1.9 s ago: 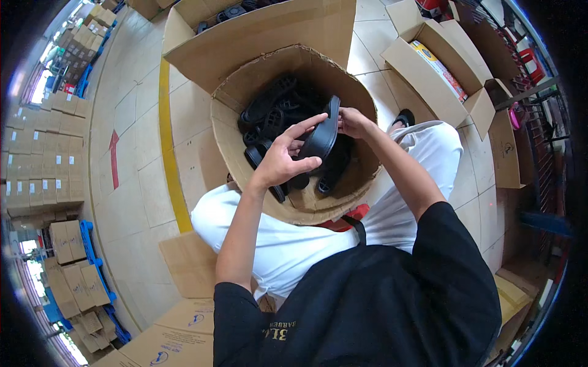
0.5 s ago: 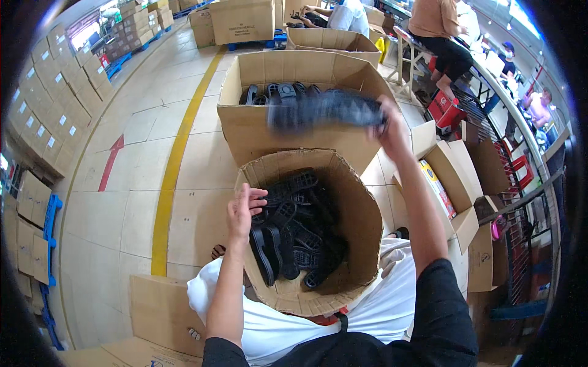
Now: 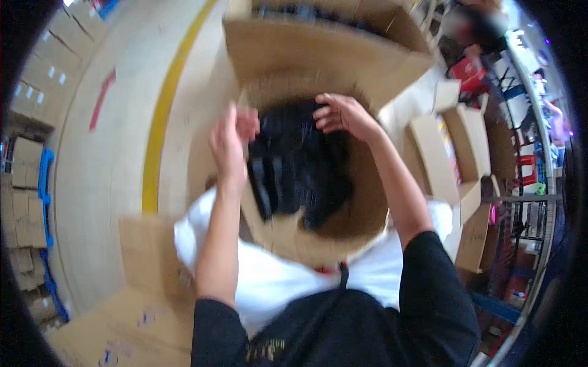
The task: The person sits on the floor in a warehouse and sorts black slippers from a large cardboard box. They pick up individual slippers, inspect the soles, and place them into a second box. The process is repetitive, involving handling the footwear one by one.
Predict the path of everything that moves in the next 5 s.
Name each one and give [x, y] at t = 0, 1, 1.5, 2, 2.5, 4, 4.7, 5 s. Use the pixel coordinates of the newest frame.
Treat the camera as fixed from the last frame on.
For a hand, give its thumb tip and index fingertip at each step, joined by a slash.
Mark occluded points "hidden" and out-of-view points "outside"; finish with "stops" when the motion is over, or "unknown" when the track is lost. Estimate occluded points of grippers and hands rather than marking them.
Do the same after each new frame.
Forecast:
black rubber slipper sole: hidden [304, 158] [356, 181] [357, 186] [318, 149] hidden hidden hidden
left hand: [231, 109]/[248, 114] [302, 180]/[303, 143] [344, 213]/[344, 185] [348, 228]/[360, 176] [285, 133]/[301, 140] [233, 113]/[238, 111] [227, 114]/[233, 112] [235, 115]/[241, 113]
right hand: [329, 97]/[318, 101] [334, 162]/[326, 150] [387, 149]/[391, 136] [376, 149]/[371, 144] [357, 161]/[346, 172] [336, 94]/[331, 96] [274, 204]/[283, 191] [278, 200]/[287, 189]

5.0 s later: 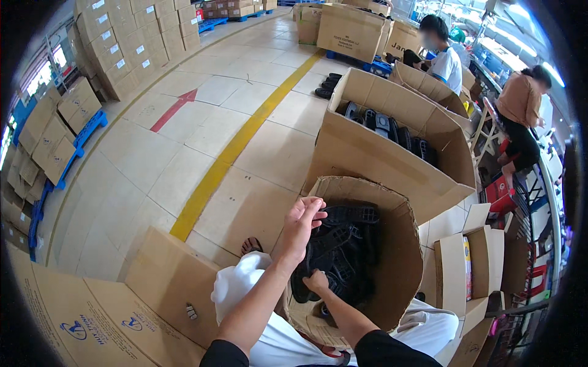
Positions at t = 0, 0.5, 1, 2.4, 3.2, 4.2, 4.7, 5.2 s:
black rubber slipper sole: [301, 278] [368, 273] [432, 292] [370, 276] hidden hidden hidden hidden
black rubber slipper sole: hidden [336, 292] [336, 292] [336, 292] [336, 292] [315, 273] [308, 284] [343, 266]
left hand: [317, 202]/[319, 201] [358, 240]/[356, 240] [378, 299]/[386, 281] [334, 210]/[344, 213] [328, 207]/[333, 205] [343, 217]/[345, 219] [354, 225]/[352, 224] [363, 240]/[361, 235]
right hand: [304, 281]/[314, 274] [361, 281]/[366, 260] [446, 266]/[453, 251] [399, 260]/[393, 253] [410, 209]/[402, 206] [315, 282]/[319, 277] [314, 279]/[318, 277] [335, 279]/[345, 271]

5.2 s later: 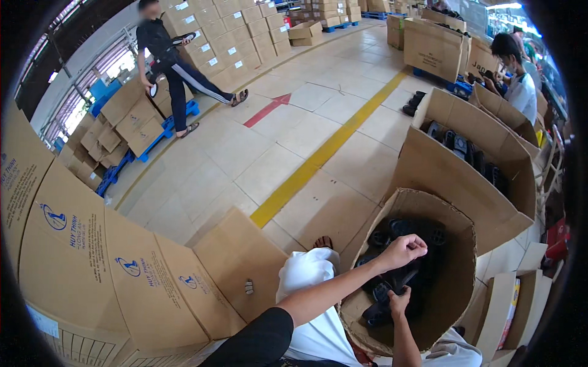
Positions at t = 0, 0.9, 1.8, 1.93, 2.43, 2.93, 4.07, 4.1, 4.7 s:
black rubber slipper sole: [401, 278] [453, 296] [440, 294] [438, 279] [442, 260] [440, 301] [392, 334] [394, 335] hidden
left hand: [424, 252]/[423, 247] [424, 300]/[436, 286] [417, 305]/[444, 270] [426, 273]/[434, 255] [399, 218]/[408, 229] [386, 202]/[396, 209] [397, 206]/[407, 217] [397, 206]/[408, 217] [392, 205]/[400, 214]
right hand: [390, 292]/[401, 287] [484, 268]/[481, 261] [449, 275]/[437, 274] [440, 281]/[427, 282] [459, 276]/[441, 276] [461, 263]/[454, 263] [422, 286]/[414, 286] [419, 288]/[411, 288] [534, 191]/[518, 180]

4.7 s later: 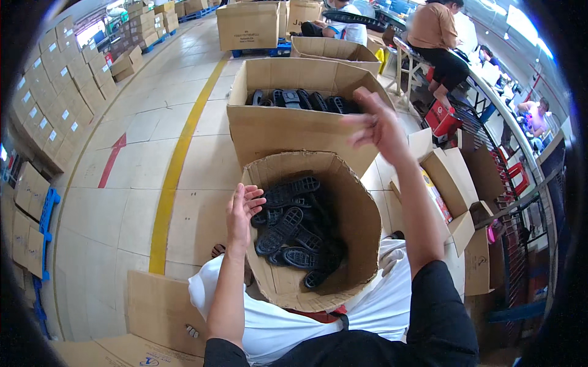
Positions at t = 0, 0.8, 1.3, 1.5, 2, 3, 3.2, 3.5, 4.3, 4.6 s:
black rubber slipper sole: [297, 258] [297, 258] [297, 258] [301, 261] [303, 241] [352, 214] [348, 219] [342, 231] [306, 211] [311, 277]
left hand: [238, 186]/[254, 188] [245, 190]/[259, 192] [262, 193]/[271, 196] [269, 193]/[276, 195] [287, 202]/[288, 202] [327, 254]/[326, 225] [331, 256]/[329, 223] [328, 264]/[329, 217] [264, 194]/[277, 200] [240, 184]/[254, 189]
right hand: [378, 93]/[357, 95] [324, 267]/[329, 273] [326, 265]/[328, 266] [326, 278]/[326, 274] [334, 237]/[326, 241] [374, 170]/[370, 158] [366, 177]/[363, 167] [348, 199]/[340, 198] [341, 209]/[329, 212] [325, 234]/[318, 233]

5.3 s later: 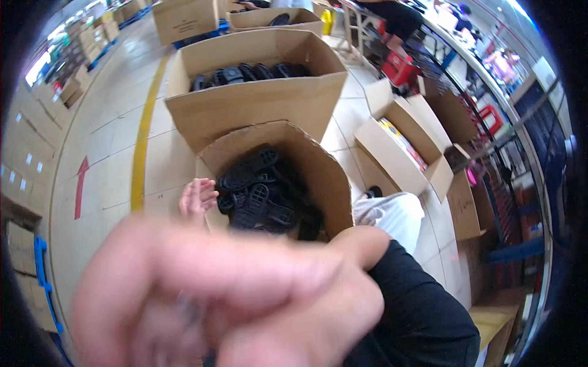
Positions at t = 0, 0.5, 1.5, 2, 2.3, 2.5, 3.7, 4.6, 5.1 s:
black rubber slipper sole: [252, 207] [252, 207] [252, 207] [252, 207] [252, 207] [252, 207] [262, 208] [259, 208] [298, 192]
left hand: [194, 181]/[206, 180] [195, 181]/[207, 181] [207, 177]/[217, 178] [207, 186]/[218, 186] [210, 186]/[222, 188] [206, 186]/[217, 189] [232, 184]/[232, 184] [263, 213]/[246, 187] [297, 235]/[287, 193]
right hand: [252, 283]/[149, 313] [495, 318]/outside [284, 315]/[242, 257] [475, 240]/[433, 193] [435, 252]/[404, 220] [372, 251]/[351, 228] [264, 215]/[269, 209] [282, 214]/[275, 207] [317, 179]/[326, 154]

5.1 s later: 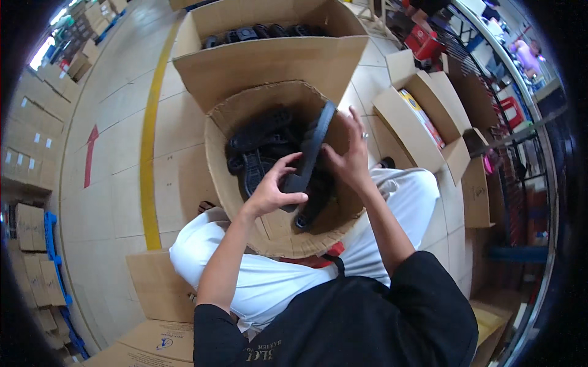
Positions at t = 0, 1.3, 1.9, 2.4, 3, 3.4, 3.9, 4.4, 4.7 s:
black rubber slipper sole: [310, 154] [269, 145] [284, 198] [298, 141] [284, 31] outside hidden hidden hidden
black rubber slipper sole: [314, 204] [314, 204] [314, 204] [314, 204] [314, 204] [314, 204] [314, 204] [308, 203] [282, 194]
left hand: [305, 199]/[298, 155] [213, 141]/[240, 145] [212, 141]/[242, 144] [198, 137]/[218, 137] [201, 137]/[219, 138] [218, 141]/[229, 142] [214, 141]/[222, 141] [232, 146]/[238, 146] [243, 148]/[246, 147]
right hand: [331, 143]/[342, 117] [334, 136]/[317, 145] [312, 150]/[305, 145] [320, 70]/[310, 64] [366, 23]/[349, 24] [310, 59]/[303, 63] [322, 199]/[325, 202] [318, 205]/[320, 209] [307, 204]/[301, 208]

